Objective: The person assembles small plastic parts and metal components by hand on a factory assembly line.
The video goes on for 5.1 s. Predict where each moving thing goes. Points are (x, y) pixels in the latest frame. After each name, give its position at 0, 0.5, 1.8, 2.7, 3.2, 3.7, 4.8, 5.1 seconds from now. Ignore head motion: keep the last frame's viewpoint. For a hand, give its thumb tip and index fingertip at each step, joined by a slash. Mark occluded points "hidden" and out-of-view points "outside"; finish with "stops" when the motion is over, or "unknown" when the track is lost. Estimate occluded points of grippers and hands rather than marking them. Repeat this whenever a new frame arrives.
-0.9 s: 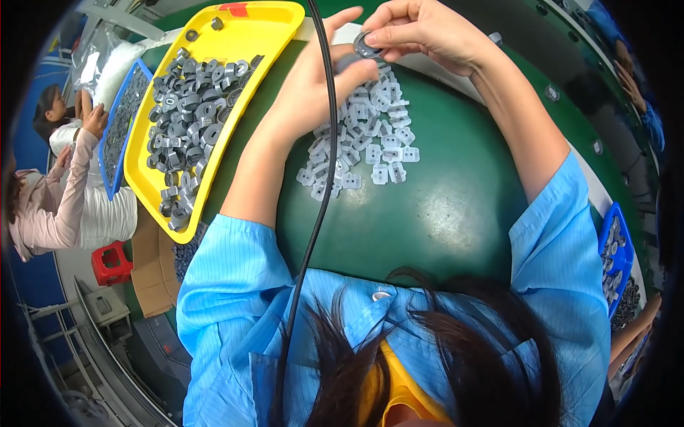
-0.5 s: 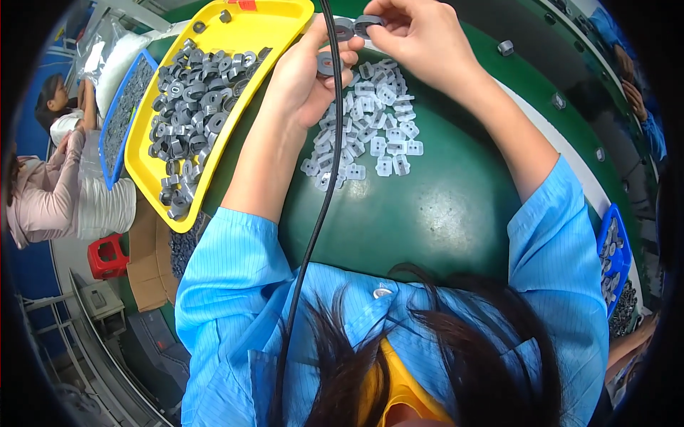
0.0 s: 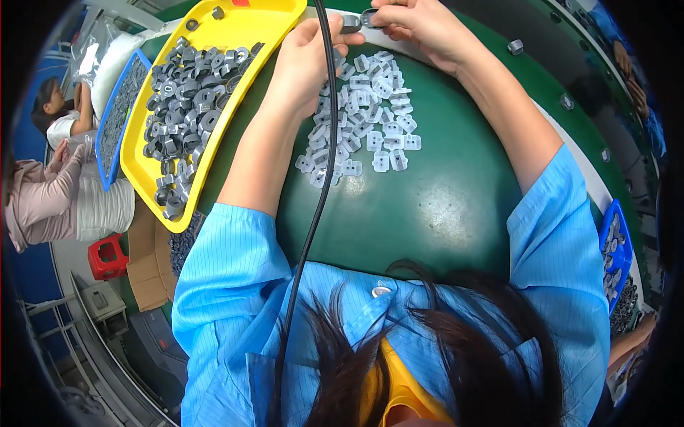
dark gray round housing: (371, 18) hidden (496, 35) stops
dark gray round housing: (349, 23) (314, 35) (351, 17) (353, 26) (361, 45) (380, 23) (473, 21) (473, 21)
dark gray round housing: (337, 61) hidden (336, 53) hidden hidden (352, 70) (333, 34) (334, 30)
small translucent plastic plate: hidden hidden hidden hidden hidden hidden (383, 39) (367, 32)
small translucent plastic plate: hidden hidden (350, 13) (352, 25) (359, 46) (379, 23) (473, 21) (473, 21)
left hand: (340, 12)/(350, 24) (332, 39)/(308, 21) (316, 7)/(349, 14) (337, 10)/(351, 28) (354, 18)/(357, 43) (354, 8)/(379, 36) (323, 21)/(337, 16) (331, 32)/(334, 14)
right hand: (363, 15)/(365, 9) (395, 15)/(398, 3) (355, 8)/(360, 10) (354, 27)/(356, 27) (366, 44)/(359, 41) (383, 17)/(375, 13) (378, 47)/(368, 35) (372, 34)/(370, 32)

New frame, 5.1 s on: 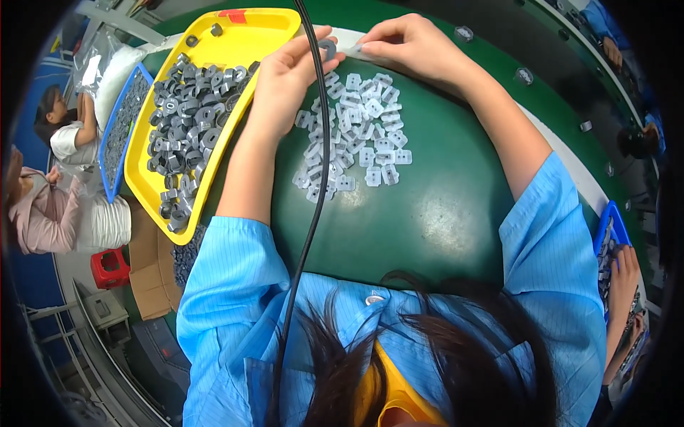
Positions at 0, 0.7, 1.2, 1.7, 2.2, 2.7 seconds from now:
dark gray round housing: (325, 49) (345, 56) (358, 55) (351, 48) (407, 21) (438, 18)
small translucent plastic plate: (357, 49) (349, 45) (357, 53) (350, 47) (407, 20) (438, 18)
left hand: (324, 49)/(327, 31) (356, 68)/(337, 15) (369, 65)/(351, 5) (365, 65)/(354, 12) (241, 75)/(245, 50) (271, 42)/(265, 31)
right hand: (363, 50)/(362, 47) (360, 41)/(367, 49) (359, 46)/(358, 43) (363, 49)/(357, 41) (412, 23)/(414, 14) (350, 56)/(339, 45)

